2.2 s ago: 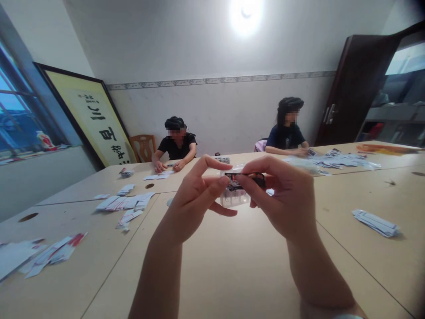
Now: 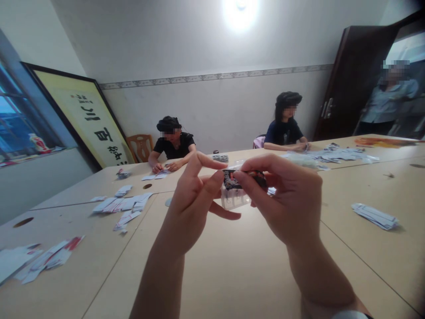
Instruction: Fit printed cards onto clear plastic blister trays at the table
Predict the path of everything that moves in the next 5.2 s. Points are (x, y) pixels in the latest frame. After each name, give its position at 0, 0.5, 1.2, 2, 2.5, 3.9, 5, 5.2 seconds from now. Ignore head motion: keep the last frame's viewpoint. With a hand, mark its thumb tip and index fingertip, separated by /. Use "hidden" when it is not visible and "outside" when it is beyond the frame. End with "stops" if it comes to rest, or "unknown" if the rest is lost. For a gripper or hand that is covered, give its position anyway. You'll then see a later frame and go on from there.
clear plastic blister tray: (235, 191) (235, 190) (235, 191) (231, 185) (230, 181) (225, 175) (220, 174) (219, 175)
black printed card: (243, 180) (243, 180) (243, 180) (240, 174) (236, 170) (229, 167) (221, 165) (220, 165)
left hand: (230, 170)/(223, 172) (229, 170)/(224, 172) (228, 169)/(223, 173) (228, 166)/(221, 170) (226, 166)/(220, 168) (225, 164)/(218, 169) (213, 159)/(204, 164) (211, 159)/(203, 164)
right hand: (239, 177)/(241, 180) (238, 176)/(240, 180) (238, 176)/(240, 181) (233, 170)/(236, 174) (228, 167)/(234, 170) (224, 169)/(231, 166) (225, 162)/(237, 167) (228, 160)/(235, 166)

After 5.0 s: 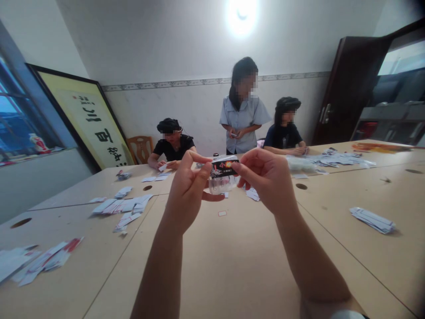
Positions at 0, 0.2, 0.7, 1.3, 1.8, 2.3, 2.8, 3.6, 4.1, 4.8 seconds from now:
clear plastic blister tray: (224, 176) (223, 177) (227, 180) (229, 181) (230, 181) (231, 181) (229, 181) (228, 183) (227, 183) (210, 176)
black printed card: (225, 167) (225, 168) (228, 169) (230, 170) (231, 171) (232, 171) (231, 170) (227, 172) (226, 172) (209, 168)
left hand: (218, 162)/(208, 167) (217, 162)/(208, 166) (217, 166)/(208, 169) (220, 168)/(210, 173) (221, 168)/(212, 174) (224, 166)/(212, 174) (225, 166)/(212, 172) (217, 166)/(206, 172) (220, 172)/(208, 170) (208, 180)/(198, 167)
right hand: (229, 165)/(240, 170) (233, 163)/(238, 169) (237, 162)/(245, 171) (239, 162)/(247, 172) (239, 162)/(247, 171) (239, 161)/(248, 171) (237, 160)/(246, 171) (240, 163)/(246, 166) (239, 160)/(246, 166) (223, 174)/(221, 161)

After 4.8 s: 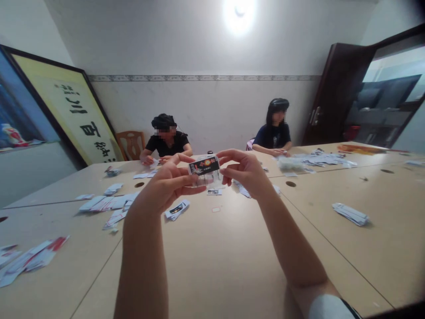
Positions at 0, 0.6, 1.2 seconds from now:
clear plastic blister tray: (205, 173) (214, 184) (237, 178)
black printed card: (205, 165) (213, 178) (236, 174)
left hand: (203, 177)/(193, 164) (213, 186)/(209, 174) (214, 179)/(206, 171)
right hand: (218, 171)/(216, 158) (209, 192)/(216, 172) (231, 184)/(241, 173)

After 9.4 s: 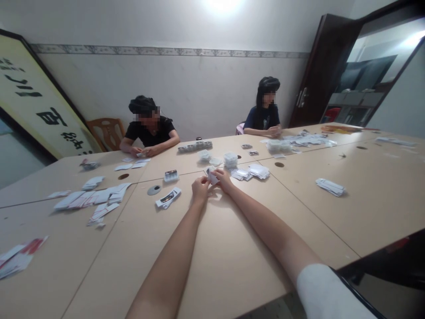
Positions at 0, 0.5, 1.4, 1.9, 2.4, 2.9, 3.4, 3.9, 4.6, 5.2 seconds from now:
left hand: (210, 177)/(208, 175) (209, 176)/(206, 175) (206, 175)/(204, 174) (206, 174)/(204, 173) (211, 174)/(208, 170) (211, 176)/(209, 174) (207, 174)/(206, 173) (205, 172)/(204, 172) stops
right hand: (211, 170)/(209, 170) (213, 169)/(211, 168) (213, 169)/(211, 168) (214, 168)/(213, 168) (213, 169)/(211, 169) (213, 170)/(212, 169) (213, 169)/(212, 170) (212, 170)/(211, 170) (210, 171)/(209, 172) (205, 178)/(205, 178)

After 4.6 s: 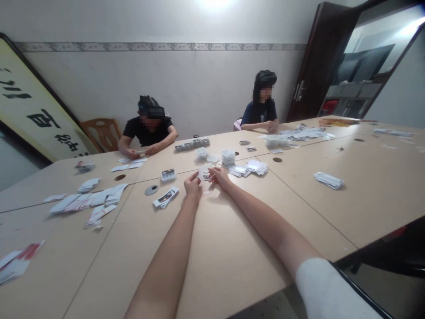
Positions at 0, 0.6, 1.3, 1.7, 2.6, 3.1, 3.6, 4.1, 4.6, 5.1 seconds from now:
black printed card with white back: (203, 173) (200, 174) (204, 172) (204, 171) (200, 173) (199, 175) (195, 176) (198, 177) (197, 174) (152, 143)
white backing paper: hidden hidden hidden hidden (208, 168) (209, 168) (222, 163) (253, 157) (251, 166) hidden
left hand: (199, 170)/(198, 170) (199, 171)/(197, 171) (201, 171)/(200, 171) (199, 171)/(199, 170) (196, 170)/(196, 170) (195, 170)/(195, 170) (193, 169)/(194, 170) (194, 170)/(195, 170) (196, 170)/(196, 170) (164, 147)/(152, 139)
right hand: (207, 169)/(206, 170) (202, 176)/(202, 176) (204, 174)/(203, 174) (205, 172)/(205, 172) (210, 168)/(210, 168) (212, 167)/(212, 167) (220, 164)/(221, 164) (253, 157)/(257, 157) (261, 159)/(268, 159) (230, 130)/(231, 128)

